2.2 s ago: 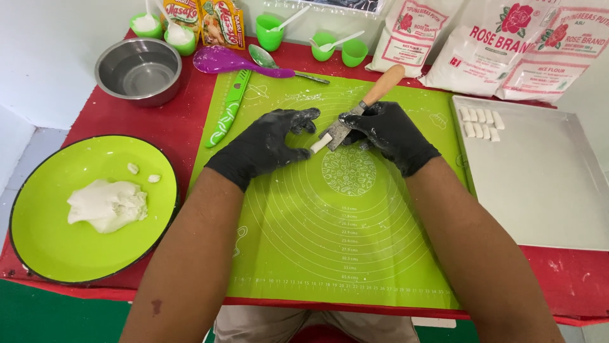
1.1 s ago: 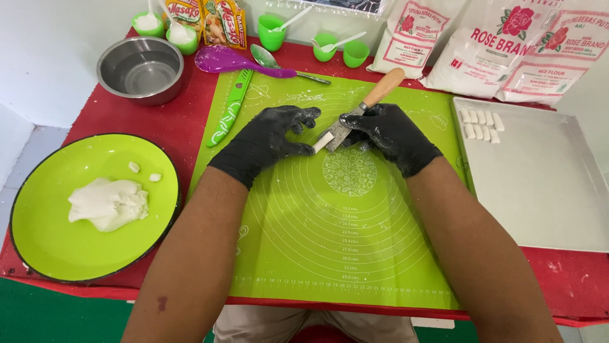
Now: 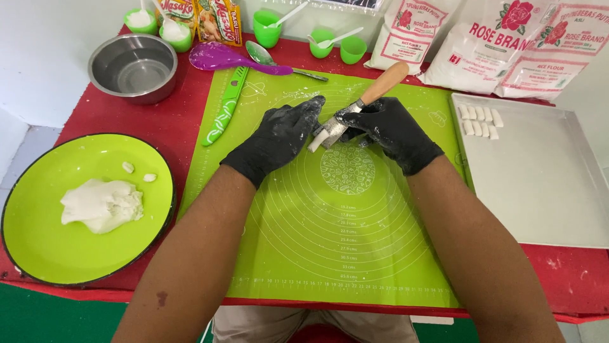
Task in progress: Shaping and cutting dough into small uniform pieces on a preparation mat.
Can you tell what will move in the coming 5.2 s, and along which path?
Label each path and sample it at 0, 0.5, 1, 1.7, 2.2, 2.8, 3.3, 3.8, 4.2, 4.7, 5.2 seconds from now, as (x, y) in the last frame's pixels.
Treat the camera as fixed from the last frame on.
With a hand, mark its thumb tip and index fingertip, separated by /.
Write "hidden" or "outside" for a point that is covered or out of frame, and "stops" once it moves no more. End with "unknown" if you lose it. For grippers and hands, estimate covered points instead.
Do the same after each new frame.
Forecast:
metal scraper with wooden handle: (361, 104) (361, 102) (352, 103) (328, 118) (339, 111) (340, 108) (336, 112) (341, 110) (358, 97) (374, 81) (346, 102)
left hand: (316, 126)/(323, 108) (314, 115)/(324, 103) (314, 115)/(323, 103) (311, 116)/(320, 101) (317, 130)/(311, 133) (324, 141)/(322, 138) (325, 142)/(322, 140) (327, 143)/(326, 138) (322, 133)/(329, 120) (327, 121)/(329, 113) (314, 105)/(315, 98)
right hand: (341, 116)/(343, 117) (341, 117)/(343, 116) (340, 116)/(341, 116) (322, 122)/(336, 134) (331, 114)/(345, 127) (333, 113)/(343, 123) (327, 115)/(339, 126) (335, 112)/(346, 124) (351, 102)/(358, 112) (351, 93)/(351, 99) (342, 110)/(342, 112)

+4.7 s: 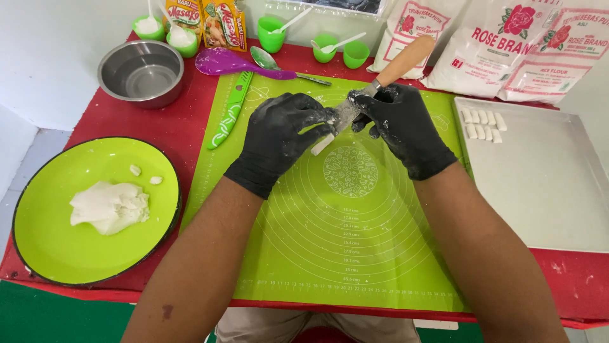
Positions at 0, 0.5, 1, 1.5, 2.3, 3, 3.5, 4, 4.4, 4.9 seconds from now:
metal scraper with wooden handle: (376, 86) (349, 106) (342, 113) (357, 104) (377, 91) (404, 87) (403, 88) (402, 89) (391, 90) (379, 94)
left hand: (330, 125)/(331, 118) (316, 110)/(318, 103) (315, 110)/(317, 104) (313, 115)/(312, 112) (312, 119)/(312, 114) (317, 120)/(319, 116) (329, 122)/(330, 122) (330, 139)/(326, 137) (321, 109)/(324, 102) (287, 154)/(292, 138)
right hand: (353, 97)/(353, 103) (344, 114)/(345, 116) (335, 119)/(340, 126) (346, 112)/(354, 122) (361, 103)/(362, 105) (384, 83)/(380, 92) (383, 83)/(380, 91) (383, 85)/(378, 91) (371, 94)/(372, 97) (365, 100)/(365, 99)

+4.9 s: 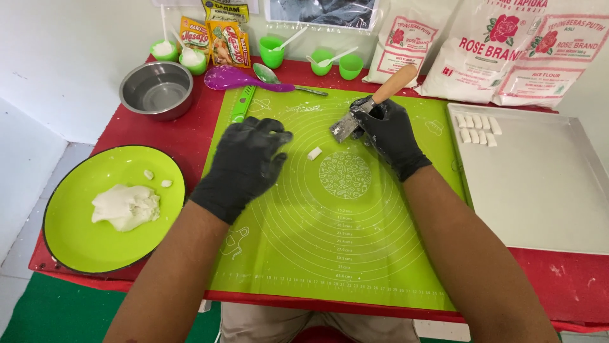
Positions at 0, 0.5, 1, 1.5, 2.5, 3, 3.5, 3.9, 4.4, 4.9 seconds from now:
metal scraper with wooden handle: (372, 101) (359, 110) (359, 107) (350, 113) (352, 114) (348, 117) (348, 121) stops
left hand: (284, 158)/(289, 143) (305, 186)/(307, 167) (304, 183)/(307, 165) (300, 166)/(299, 146) (299, 141)/(316, 118) (297, 141)/(314, 117) (304, 145)/(312, 132) (302, 161)/(315, 146) (291, 155)/(305, 148) (293, 162)/(313, 151)
right hand: (359, 108)/(359, 107) (348, 116)/(350, 119) (351, 109)/(352, 113) (338, 117)/(339, 121) (339, 116)/(341, 108) (337, 125)/(337, 128) (337, 126)/(340, 134) stops

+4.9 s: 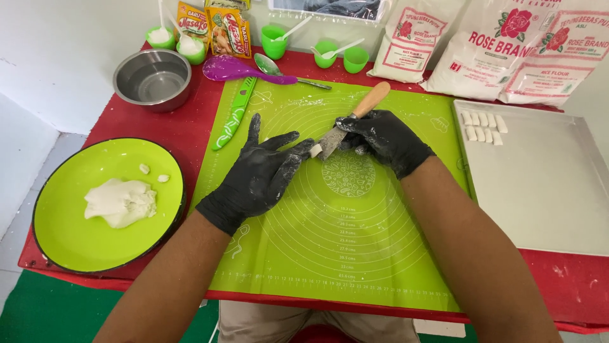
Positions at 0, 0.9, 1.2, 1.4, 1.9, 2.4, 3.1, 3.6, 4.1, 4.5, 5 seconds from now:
metal scraper with wooden handle: (352, 118) (386, 84) (427, 89) (450, 143) (535, 162) (534, 170) (433, 161) (358, 128) (368, 142) (381, 148) (380, 149)
short white dough stick: (316, 150) (336, 105) (364, 89) (400, 115) (531, 134) (521, 146) (408, 140) (313, 93) (288, 91) (277, 82) (271, 129)
left hand: (297, 159)/(317, 148) (350, 127)/(336, 93) (374, 113)/(369, 87) (397, 137)/(405, 117) (415, 157)/(425, 115) (369, 155)/(385, 127) (385, 154)/(388, 125) (317, 97)/(315, 83) (296, 96)/(289, 89) (285, 84)/(284, 75) (273, 128)/(273, 121)
right hand: (338, 122)/(343, 130) (382, 87)/(379, 94) (475, 91)/(453, 78) (497, 153)/(486, 121) (531, 176)/(544, 148) (531, 180)/(534, 156) (428, 164)/(428, 152) (359, 134)/(357, 117) (351, 143)/(345, 128) (324, 158)/(314, 158) (278, 145)/(278, 140)

